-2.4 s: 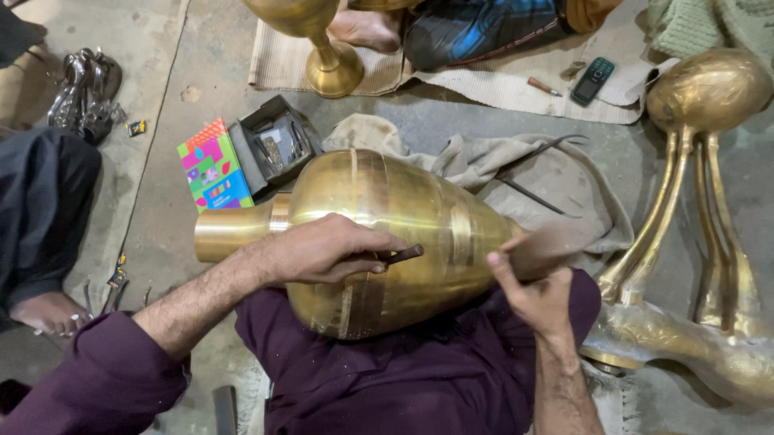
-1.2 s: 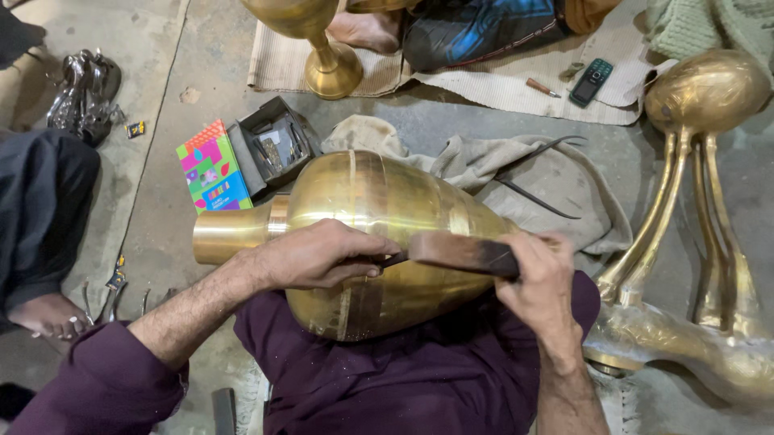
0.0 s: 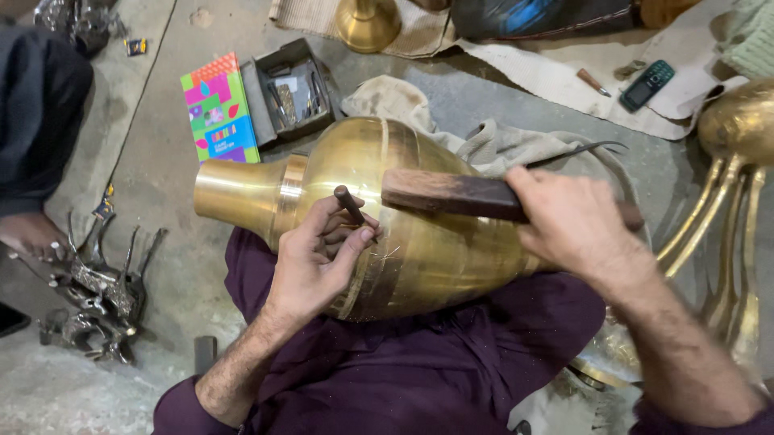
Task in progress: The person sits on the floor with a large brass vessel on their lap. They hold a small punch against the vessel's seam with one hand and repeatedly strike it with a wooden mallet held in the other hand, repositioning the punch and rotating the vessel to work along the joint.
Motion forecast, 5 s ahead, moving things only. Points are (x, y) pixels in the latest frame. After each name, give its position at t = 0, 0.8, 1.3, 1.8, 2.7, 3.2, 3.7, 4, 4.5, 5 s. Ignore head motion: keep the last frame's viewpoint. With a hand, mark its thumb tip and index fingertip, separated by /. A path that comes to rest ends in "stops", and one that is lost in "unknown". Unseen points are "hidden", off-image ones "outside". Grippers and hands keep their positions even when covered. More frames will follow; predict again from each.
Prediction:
wooden mallet stick: (502, 199) (446, 105) (439, 136) (448, 149) (437, 163) (441, 174) (465, 190) (435, 164) (424, 201) (431, 187)
small metal punch: (356, 211) (358, 211) (358, 210) (364, 213) (368, 218) (373, 225) (369, 232) stops
left hand: (363, 235)/(356, 203) (367, 236)/(358, 206) (365, 231)/(356, 201) (370, 234)/(360, 214) (374, 242)/(365, 213) (380, 246)/(371, 222) (375, 252)/(369, 220) (374, 258)/(369, 231) (377, 258)/(376, 242) (376, 260)/(371, 235)
right hand: (528, 213)/(522, 188) (463, 151)/(470, 123) (476, 153)/(464, 117) (472, 147)/(464, 137) (471, 159)/(457, 142) (480, 176)/(459, 153) (493, 202)/(485, 178) (477, 200)/(470, 173) (468, 197)/(463, 171) (474, 192)/(468, 173)

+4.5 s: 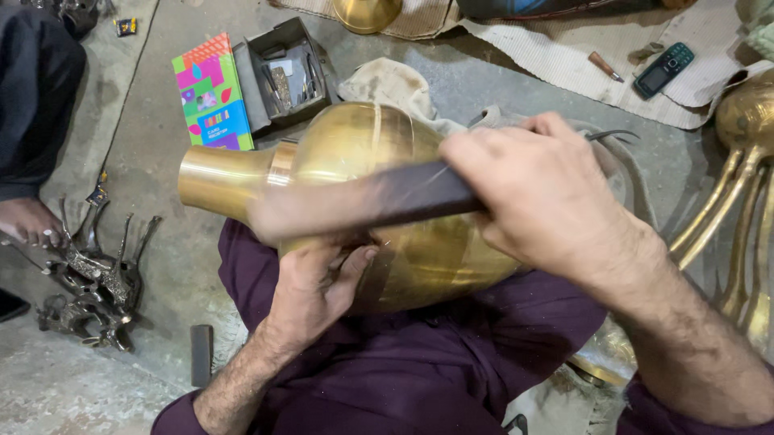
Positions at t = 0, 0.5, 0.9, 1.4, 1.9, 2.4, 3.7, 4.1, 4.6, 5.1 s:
wooden mallet stick: (417, 193) (426, 179) (427, 166) (419, 192) (426, 182) (443, 174) (473, 239) (466, 265) (484, 298) (494, 295)
small metal punch: (361, 230) (361, 231) (364, 233) (364, 240) (366, 236) (371, 232) (401, 244) (412, 253) (413, 270) (416, 263)
left hand: (371, 251)/(369, 235) (368, 254)/(363, 227) (368, 254)/(364, 228) (368, 257)/(365, 236) (367, 256)/(362, 233) (372, 257)/(366, 226) (385, 261)/(409, 241) (390, 265)/(422, 250) (383, 274)/(424, 266) (387, 272)/(425, 259)
right hand: (465, 189)/(458, 162) (471, 184)/(465, 164) (468, 192)/(450, 163) (467, 200)/(451, 177) (458, 191)/(443, 167) (466, 202)/(456, 168) (499, 265)/(504, 237) (462, 284)/(480, 269) (451, 296)/(462, 293) (451, 297)/(462, 292)

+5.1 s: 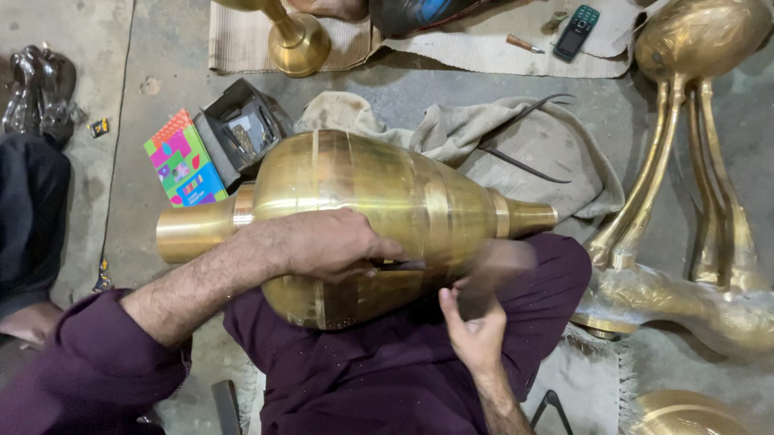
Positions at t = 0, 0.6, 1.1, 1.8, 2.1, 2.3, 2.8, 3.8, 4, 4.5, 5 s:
wooden mallet stick: (487, 278) (510, 288) (442, 306) (527, 163) (475, 155) (434, 178) (449, 199) (472, 223) (518, 167) (417, 158) (360, 210)
small metal punch: (398, 265) (397, 269) (404, 302) (347, 244) (345, 241) (341, 248) (300, 241) (373, 240) (359, 234) (338, 237) (327, 269)
left hand: (372, 279)/(406, 258) (367, 281)/(409, 264) (376, 289)/(419, 296) (346, 274)/(347, 235) (344, 271)/(341, 233) (341, 275)/(335, 239) (313, 256)/(303, 230) (359, 265)/(379, 228) (350, 265)/(362, 220) (343, 260)/(330, 225) (339, 270)/(328, 254)
right hand: (447, 291)/(457, 284) (456, 288)/(467, 284) (423, 303)/(442, 293) (472, 234)/(482, 218) (459, 220)/(460, 203) (465, 210)/(458, 178) (489, 211)/(480, 180) (490, 241)/(501, 223) (483, 228)/(493, 199) (462, 192)/(458, 163) (380, 185)/(392, 170)

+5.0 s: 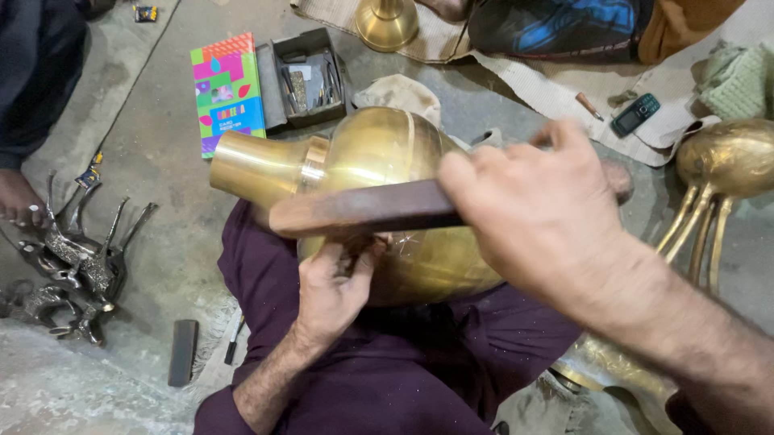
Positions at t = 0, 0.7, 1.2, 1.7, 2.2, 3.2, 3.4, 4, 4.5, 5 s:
wooden mallet stick: (435, 203) (423, 208) (395, 241) (489, 222) (541, 218) (502, 309) (487, 294) (523, 317) (494, 313) (574, 287)
small metal punch: (363, 244) hidden hidden (404, 226) (427, 232) (456, 230) (443, 225) (439, 269) (437, 273) (435, 242)
left hand: (372, 248)/(370, 230) (378, 254)/(371, 234) (377, 267)/(376, 246) (399, 249)/(407, 211) (410, 256)/(440, 222) (434, 247)/(481, 229) (413, 240)/(445, 220) (408, 270)/(440, 267) (405, 271)/(435, 272) (408, 255)/(448, 239)
right hand: (463, 186)/(482, 178) (449, 185)/(456, 181) (482, 225)/(479, 200) (470, 263)/(488, 231) (523, 250)/(541, 232) (461, 316)/(474, 313) (452, 319)/(464, 315) (468, 321)/(488, 314) (472, 310)/(497, 305) (506, 285)/(523, 279)

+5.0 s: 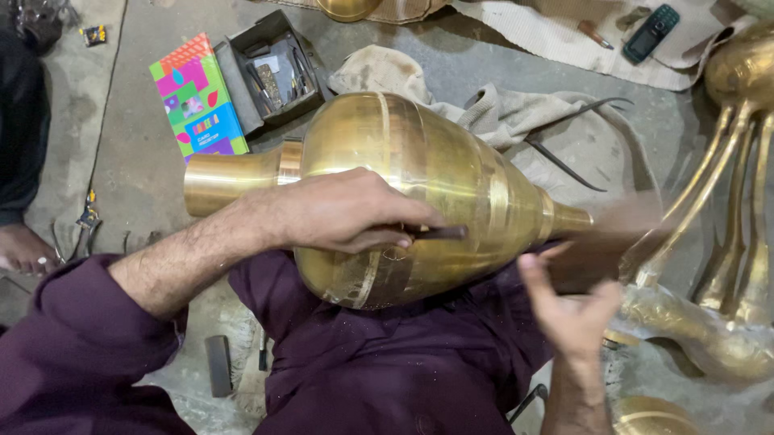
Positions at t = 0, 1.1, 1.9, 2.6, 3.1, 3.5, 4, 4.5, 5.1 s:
wooden mallet stick: (599, 251) (529, 153) (523, 157) (468, 228) (484, 213) (524, 239) (528, 261) (541, 311) (545, 303)
small metal punch: (437, 233) (378, 206) (381, 211) (376, 219) (372, 224) (440, 229) (453, 217) (449, 274) (450, 251)
left hand: (410, 253)/(450, 228) (383, 233)/(370, 198) (385, 237)/(377, 198) (370, 256)/(351, 239) (376, 243)/(372, 216) (416, 253)/(450, 221) (419, 238)/(454, 213) (406, 268)/(447, 273) (418, 260)/(463, 255)
right hand: (523, 259)/(541, 251) (550, 156)/(573, 136) (543, 188)/(560, 159) (388, 207)/(394, 189) (495, 258)/(495, 204) (496, 275)/(516, 259) (480, 288)/(497, 278) (479, 300)/(503, 296) (493, 299)/(523, 292)

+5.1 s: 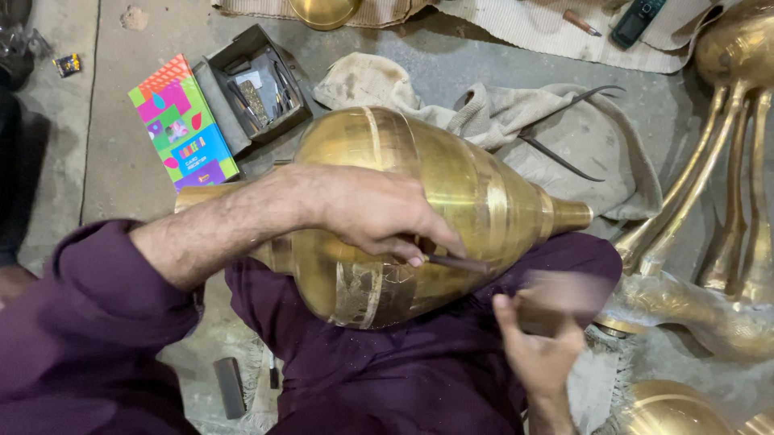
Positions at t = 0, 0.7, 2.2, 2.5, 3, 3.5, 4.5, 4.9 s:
wooden mallet stick: (554, 302) (566, 185) (517, 142) (390, 198) (495, 194) (483, 181) (510, 161) (511, 157)
small metal punch: (455, 262) (419, 210) (384, 224) (381, 221) (378, 215) (384, 214) (394, 210) (408, 199)
left hand: (424, 275)/(469, 265) (404, 244)/(424, 203) (388, 253)/(376, 211) (380, 265)/(365, 251) (394, 238)/(378, 197) (391, 248)/(383, 228) (398, 239)/(391, 205) (408, 234)/(412, 185)
right hand: (502, 301)/(531, 292) (534, 232)/(550, 204) (548, 176)/(554, 162) (513, 201)/(505, 166) (535, 232)/(538, 200) (538, 185)/(534, 132) (537, 165)/(540, 142) (540, 180)/(544, 163)

